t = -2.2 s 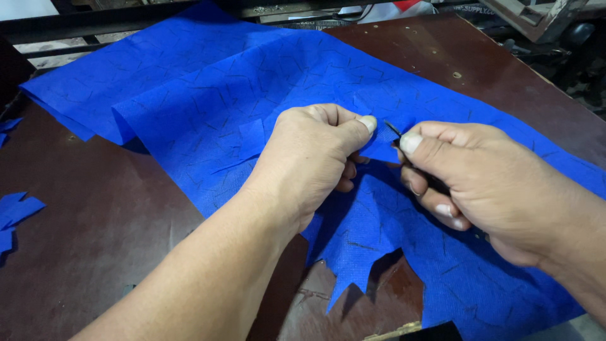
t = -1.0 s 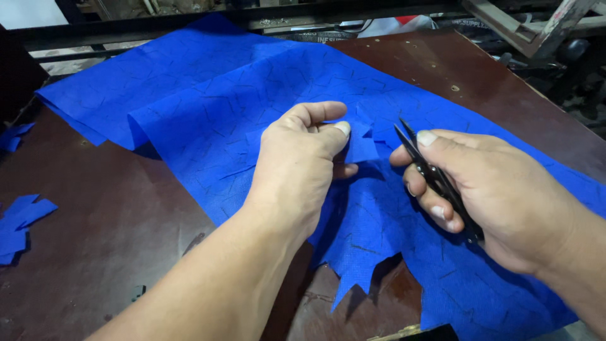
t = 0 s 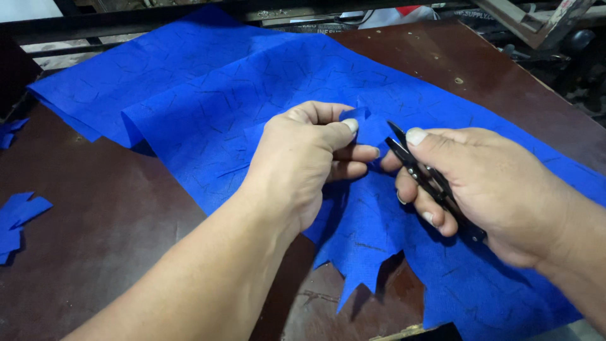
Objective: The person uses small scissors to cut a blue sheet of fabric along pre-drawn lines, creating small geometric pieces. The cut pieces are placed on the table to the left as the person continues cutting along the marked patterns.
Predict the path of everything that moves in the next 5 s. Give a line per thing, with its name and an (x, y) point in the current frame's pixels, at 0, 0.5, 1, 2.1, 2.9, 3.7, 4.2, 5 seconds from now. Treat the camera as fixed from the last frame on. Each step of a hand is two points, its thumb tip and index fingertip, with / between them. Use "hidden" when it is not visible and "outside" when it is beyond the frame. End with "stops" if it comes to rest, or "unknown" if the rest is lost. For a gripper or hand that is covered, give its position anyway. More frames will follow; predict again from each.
black thread snips: (433, 181) (432, 187) (432, 188) (438, 177) (441, 182) (441, 183) (441, 179) (443, 173)
small notched blue fabric piece: (370, 130) (383, 136) (385, 127) (413, 136) (398, 124) (414, 127) (417, 128) (375, 151)
left hand: (354, 123)/(353, 115) (368, 122)/(364, 127) (368, 115)/(364, 128) (403, 127)/(400, 145) (379, 123)/(375, 109) (396, 118)/(388, 119) (407, 122)/(396, 135) (358, 123)/(375, 102)
right hand: (411, 129)/(385, 169) (410, 133)/(398, 193) (407, 133)/(401, 188) (422, 128)/(417, 167) (425, 128)/(416, 176) (427, 126)/(406, 172) (431, 122)/(414, 172) (435, 117)/(397, 151)

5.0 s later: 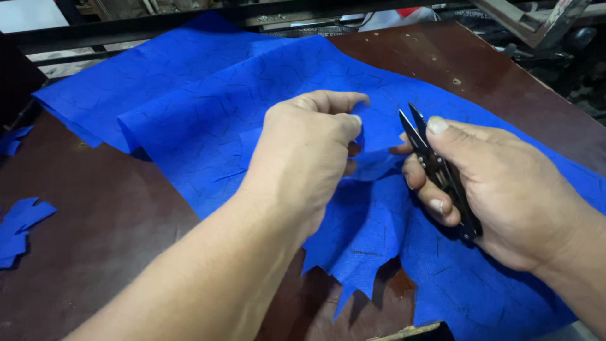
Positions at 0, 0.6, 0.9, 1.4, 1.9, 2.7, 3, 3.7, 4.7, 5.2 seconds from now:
black thread snips: (441, 173) (430, 182) (431, 182) (436, 176) (436, 178) (420, 170) (438, 167) (435, 173) (439, 137) (459, 129)
large marked blue fabric sheet: (320, 85) (320, 85) (320, 85) (320, 85) (320, 85) (320, 85) (320, 85) (320, 85) (307, 121) (313, 116)
small notched blue fabric piece: (373, 152) (383, 157) (387, 160) (368, 152) (312, 126) (113, 214) (115, 212) (9, 222) (1, 255) (1, 255)
left hand: (356, 125)/(372, 103) (380, 133)/(379, 134) (382, 137)/(383, 135) (361, 123)/(365, 122) (315, 135)/(300, 79) (92, 195)/(84, 181) (89, 200)/(87, 181) (15, 238)/(1, 198) (332, 167)/(323, 185) (341, 135)/(357, 162)
right hand: (432, 117)/(395, 151) (411, 131)/(406, 192) (412, 130)/(410, 188) (424, 125)/(392, 153) (424, 129)/(392, 155) (406, 129)/(383, 154) (424, 129)/(399, 145) (421, 135)/(396, 149) (392, 155)/(392, 126) (416, 128)/(418, 109)

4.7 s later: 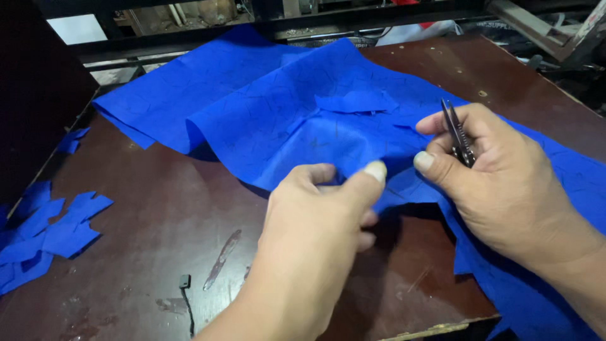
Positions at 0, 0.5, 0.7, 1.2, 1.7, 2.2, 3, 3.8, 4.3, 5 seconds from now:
black thread snips: (461, 147) (480, 140) (490, 137) (470, 137) (453, 132) (447, 119) (415, 140) (437, 109) (440, 211) (440, 210)
large marked blue fabric sheet: (346, 128) (346, 124) (345, 116) (359, 117) (356, 118) (348, 117) (336, 111) (345, 96) (358, 107) (353, 111)
left hand: (364, 170)/(354, 187) (374, 141)/(384, 167) (349, 134)/(362, 150) (335, 125)/(351, 134) (309, 113)/(309, 120) (290, 116)/(287, 127) (313, 156)/(296, 153) (319, 116)/(322, 147) (365, 139)/(346, 167) (400, 154)/(385, 171)
right hand: (417, 161)/(416, 136) (439, 138)/(441, 121) (452, 134)/(451, 114) (432, 148)/(436, 125) (443, 140)/(427, 133) (429, 135)/(423, 125) (413, 154)/(410, 137) (431, 120)/(413, 108) (425, 169)/(398, 191) (427, 166)/(403, 211)

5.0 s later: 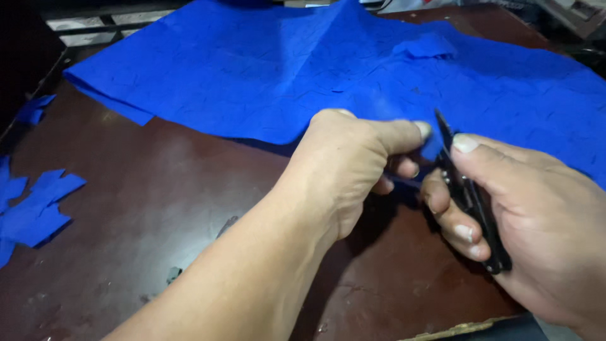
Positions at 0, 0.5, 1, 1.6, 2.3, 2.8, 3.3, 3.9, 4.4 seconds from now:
black thread snips: (470, 192) (470, 190) (450, 182) (458, 194) stops
large marked blue fabric sheet: (360, 81) (344, 85) (340, 80) (341, 84) (353, 81) (349, 84) (348, 81) (344, 84) (343, 84)
left hand: (431, 126)/(412, 146) (417, 130)/(414, 142) (386, 116)/(354, 121) (404, 120)/(367, 137) (423, 123)/(377, 150) (421, 123)/(388, 154) (418, 122)/(368, 145) (425, 134)/(373, 161) (427, 138)/(382, 163)
right hand: (456, 142)/(426, 193) (463, 138)/(427, 160) (429, 129)/(397, 159) (446, 138)/(411, 165) (452, 138)/(422, 167) (451, 136)/(419, 162) (448, 137)/(420, 165) (450, 135)/(450, 173) (445, 139)/(440, 161)

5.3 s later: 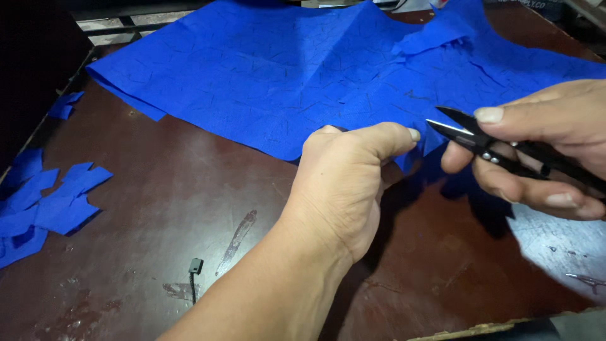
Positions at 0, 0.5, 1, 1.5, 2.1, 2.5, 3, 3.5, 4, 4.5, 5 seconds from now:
black thread snips: (516, 152) (509, 155) (506, 151) (502, 144) (501, 143) (492, 148) (496, 152) (492, 149) (491, 152) (487, 145) (485, 151)
left hand: (419, 139)/(396, 144) (414, 140)/(406, 143) (421, 152)/(411, 147) (421, 150)/(416, 144) (418, 154)/(413, 147) (424, 157)/(412, 150) (398, 94)/(412, 132) (411, 124)/(449, 147) (412, 121)/(431, 148) (420, 121)/(422, 154) (425, 125)/(433, 143)
right hand: (476, 115)/(443, 168) (472, 121)/(442, 171) (466, 119)/(448, 165) (466, 116)/(451, 160) (470, 114)/(448, 167) (463, 124)/(452, 172) (463, 127)/(454, 170) (459, 119)/(439, 167) (452, 122)/(449, 168) (443, 114)/(482, 169) (433, 113)/(483, 168)

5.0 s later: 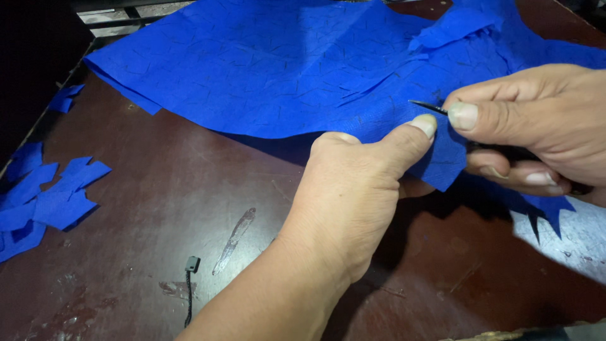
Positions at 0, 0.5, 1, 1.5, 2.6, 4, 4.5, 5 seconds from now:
black thread snips: (497, 149) (494, 147) (508, 111) (500, 134) (489, 73) outside outside (496, 70)
large marked blue fabric sheet: (365, 71) (368, 68) (366, 73) (365, 78) (366, 76) (389, 68) (375, 72) (362, 73)
left hand: (433, 120)/(441, 139) (415, 114)/(419, 127) (395, 124)/(378, 133) (365, 106)/(377, 114) (365, 106)/(370, 125) (500, 76)/(498, 110) (465, 59)/(474, 97) (419, 89)/(439, 140)
right hand: (441, 108)/(493, 167) (443, 104)/(463, 164) (483, 70)/(446, 104) (461, 109)/(436, 137) (497, 78)/(484, 85) outside/(550, 169) outside/(551, 147) (502, 73)/(498, 68)

